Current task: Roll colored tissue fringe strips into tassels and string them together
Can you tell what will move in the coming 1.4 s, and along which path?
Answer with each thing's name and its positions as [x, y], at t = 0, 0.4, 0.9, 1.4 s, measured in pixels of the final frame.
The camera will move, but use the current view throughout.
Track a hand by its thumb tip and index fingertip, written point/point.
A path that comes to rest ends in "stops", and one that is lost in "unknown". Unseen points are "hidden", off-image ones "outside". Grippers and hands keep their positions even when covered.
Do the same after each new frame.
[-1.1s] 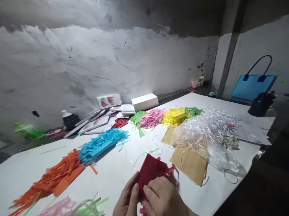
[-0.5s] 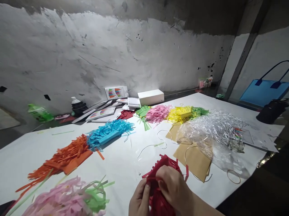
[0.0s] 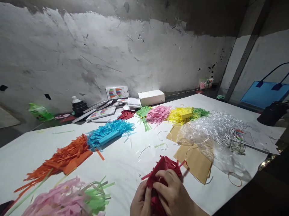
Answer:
right hand: [160, 190]/[152, 187] [160, 191]/[156, 191] [161, 190]/[160, 193] [163, 181]/[155, 179]

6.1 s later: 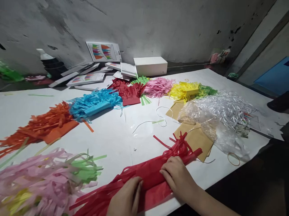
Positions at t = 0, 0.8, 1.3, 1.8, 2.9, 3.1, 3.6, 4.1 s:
stack of red fringed tissue sheets: [147, 177] [145, 178] [145, 180] [143, 182] [145, 179] [145, 180] [144, 179] [147, 178]
right hand: [163, 169]/[163, 175] [156, 179]/[151, 179] [159, 167]/[161, 173] [156, 175]/[154, 179] [161, 174]/[157, 178] [158, 177]/[158, 182] [151, 180]/[153, 185] [166, 171]/[164, 176]

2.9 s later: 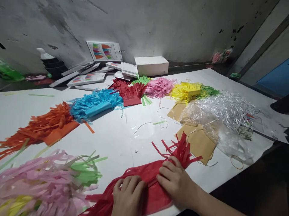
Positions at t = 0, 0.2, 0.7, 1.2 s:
right hand: [163, 177]/[159, 181] [160, 180]/[160, 185] [152, 183]/[155, 188] [169, 174]/[166, 179]

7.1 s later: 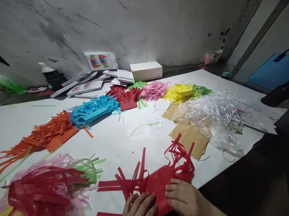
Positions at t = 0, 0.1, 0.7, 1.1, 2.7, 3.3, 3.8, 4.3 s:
single red fringed tissue sheet: [156, 187] [157, 186] [152, 183] [154, 179] [154, 185] [157, 186] [154, 187] [157, 186]
right hand: [171, 205]/[165, 205] [171, 198]/[166, 200] [163, 171]/[165, 176] [161, 170]/[164, 172] [162, 185]/[162, 192] [170, 175]/[170, 181] [163, 183]/[163, 189] [163, 180]/[166, 185]

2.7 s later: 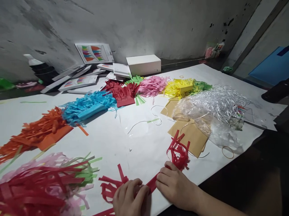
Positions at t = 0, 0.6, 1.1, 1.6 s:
right hand: [161, 183]/[161, 190] [169, 174]/[169, 179] [161, 182]/[162, 187] [162, 178]/[165, 184]

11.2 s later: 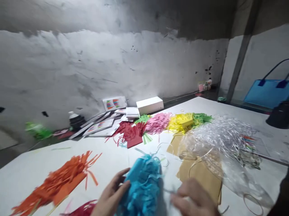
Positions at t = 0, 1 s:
right hand: [180, 196]/[175, 195] outside

